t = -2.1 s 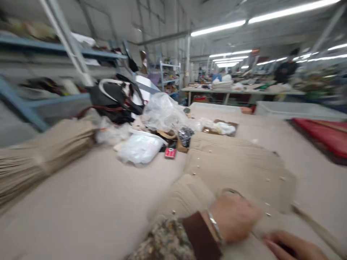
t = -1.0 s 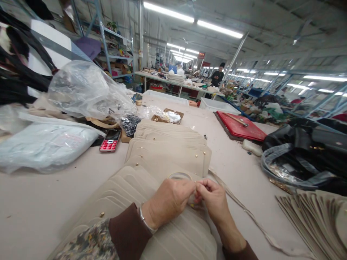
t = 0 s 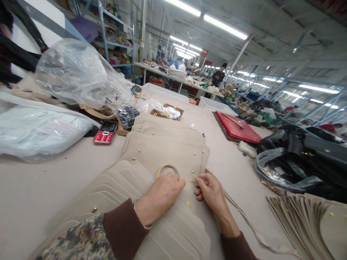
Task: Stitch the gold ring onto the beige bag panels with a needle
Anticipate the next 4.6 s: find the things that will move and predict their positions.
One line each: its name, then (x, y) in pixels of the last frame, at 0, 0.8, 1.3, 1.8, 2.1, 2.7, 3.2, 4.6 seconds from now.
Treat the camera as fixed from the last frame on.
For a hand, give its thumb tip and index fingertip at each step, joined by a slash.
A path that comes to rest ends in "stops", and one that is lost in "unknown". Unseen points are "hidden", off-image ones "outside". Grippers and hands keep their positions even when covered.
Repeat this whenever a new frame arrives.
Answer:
thin gold-yellow ring (tape roll): (168, 177) (175, 177) (176, 176) (175, 176) (179, 178) (173, 174) (173, 175) (178, 178)
left hand: (175, 186)/(178, 190) (182, 184)/(184, 187) (183, 188)/(191, 177) (180, 186)/(182, 190) (185, 184)/(186, 191) (181, 186)/(181, 189) (182, 187)/(181, 190) (185, 188)/(192, 180)
right hand: (195, 178)/(194, 179) (192, 192)/(190, 197) (193, 188)/(187, 187) (189, 186)/(186, 191) (198, 178)/(197, 181) (193, 187)/(193, 192) (193, 188)/(193, 188) (196, 188)/(189, 185)

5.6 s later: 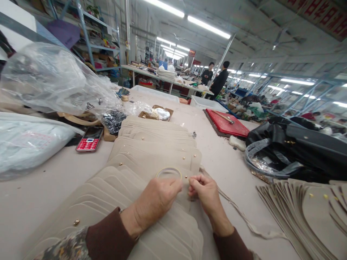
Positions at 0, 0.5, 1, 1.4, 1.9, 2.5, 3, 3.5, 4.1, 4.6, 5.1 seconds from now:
thin gold-yellow ring (tape roll): (169, 179) (160, 176) (160, 176) (160, 177) (164, 174) (167, 178) (165, 176) (162, 174) (162, 173) (161, 174) (166, 175)
left hand: (176, 186)/(176, 191) (169, 185)/(171, 189) (169, 186)/(170, 189) (169, 186)/(170, 189) (170, 181)/(175, 186) (175, 187)/(182, 176) (174, 182)/(174, 188) (172, 182)/(172, 184) (172, 183)/(171, 185) (168, 182)/(172, 184) (172, 183)/(180, 181)
right hand: (188, 179)/(189, 183) (186, 183)/(187, 188) (186, 185)/(185, 185) (186, 185)/(184, 189) (186, 191)/(184, 196) (183, 185)/(177, 186) (180, 180)/(180, 185) (185, 177)/(186, 181) (183, 177)/(184, 177) (183, 178)/(181, 181) (183, 188)/(180, 191)

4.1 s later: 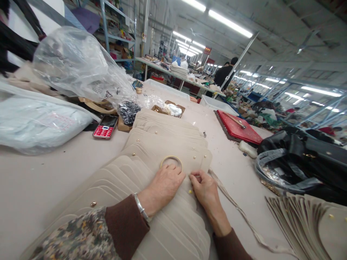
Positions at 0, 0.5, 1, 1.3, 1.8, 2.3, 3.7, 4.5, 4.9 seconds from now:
left hand: (181, 179)/(180, 182) (178, 178)/(181, 181) (182, 180)/(190, 179) (185, 181)/(193, 168) (184, 181)/(185, 184) (180, 178)/(182, 182) (179, 176)/(180, 180) (184, 179)/(189, 173) (184, 178)/(183, 183)
right hand: (191, 175)/(192, 176) (192, 176)/(189, 179) (191, 186)/(188, 189) (195, 181)/(191, 177) (193, 184)/(188, 185) (199, 168)/(196, 170) (190, 178)/(188, 183) (191, 179)/(187, 180) (192, 176)/(190, 180)

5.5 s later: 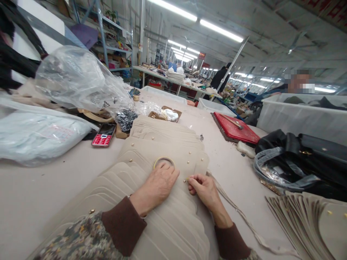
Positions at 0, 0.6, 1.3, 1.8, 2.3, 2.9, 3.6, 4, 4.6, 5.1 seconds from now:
thin gold-yellow ring (tape roll): (164, 170) (165, 171) (164, 172) (169, 169) (172, 174) (171, 174) (166, 172) stops
left hand: (174, 179)/(176, 181) (172, 180)/(176, 182) (171, 181)/(175, 183) (176, 177)/(184, 171) (178, 182)/(185, 176) (180, 179)/(180, 184) (175, 182)/(175, 185) stops
right hand: (189, 178)/(189, 183) (187, 181)/(185, 187) (185, 182)/(183, 187) (188, 182)/(185, 184) (187, 182)/(182, 184) (191, 173)/(191, 176) (188, 179)/(186, 184) (188, 179)/(188, 178) (188, 178)/(188, 182) (188, 177)/(189, 185)

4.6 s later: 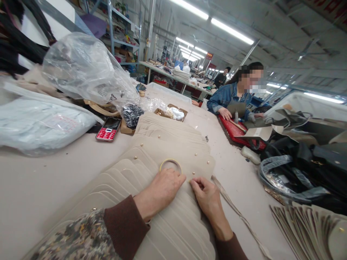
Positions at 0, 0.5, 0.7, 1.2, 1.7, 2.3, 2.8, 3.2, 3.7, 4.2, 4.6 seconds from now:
thin gold-yellow ring (tape roll): (170, 172) (170, 172) (170, 171) (169, 172) (176, 172) (177, 175) (176, 176) (181, 175) (173, 171) stops
left hand: (179, 183)/(179, 185) (178, 182)/(179, 186) (178, 182)/(179, 185) (178, 183)/(179, 185) (184, 179)/(187, 180) (186, 185)/(193, 174) (186, 180)/(184, 185) (189, 180)/(187, 186) (182, 181)/(182, 183) (182, 184)/(182, 186) (182, 184)/(182, 187)
right hand: (193, 180)/(192, 185) (192, 179)/(192, 188) (193, 180)/(193, 183) (193, 182)/(190, 185) (191, 191)/(189, 196) (194, 184)/(188, 185) (192, 181)/(189, 185) (193, 176)/(193, 181) (197, 179)/(197, 182) (193, 186)/(192, 192) (194, 185)/(194, 184)

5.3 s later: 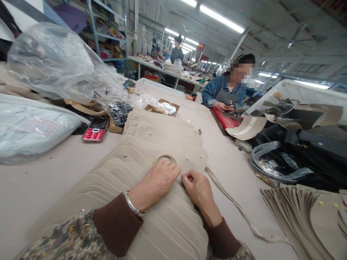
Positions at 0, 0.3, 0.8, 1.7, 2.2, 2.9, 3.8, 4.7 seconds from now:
thin gold-yellow ring (tape roll): (165, 167) (171, 167) (170, 170) (165, 168) (165, 168) (165, 168) (173, 171) (180, 161)
left hand: (174, 176)/(175, 180) (177, 176)/(179, 178) (179, 178)/(185, 169) (177, 176)/(176, 179) (175, 177)/(175, 180) (175, 177)/(175, 180) (180, 178)/(188, 167) (188, 169)/(189, 173)
right hand: (186, 177)/(185, 183) (185, 179)/(191, 192) (187, 178)/(181, 179) (193, 169)/(193, 173) (188, 173)/(187, 179) (188, 173)/(186, 177) (188, 178)/(184, 176) (201, 175)/(200, 179)

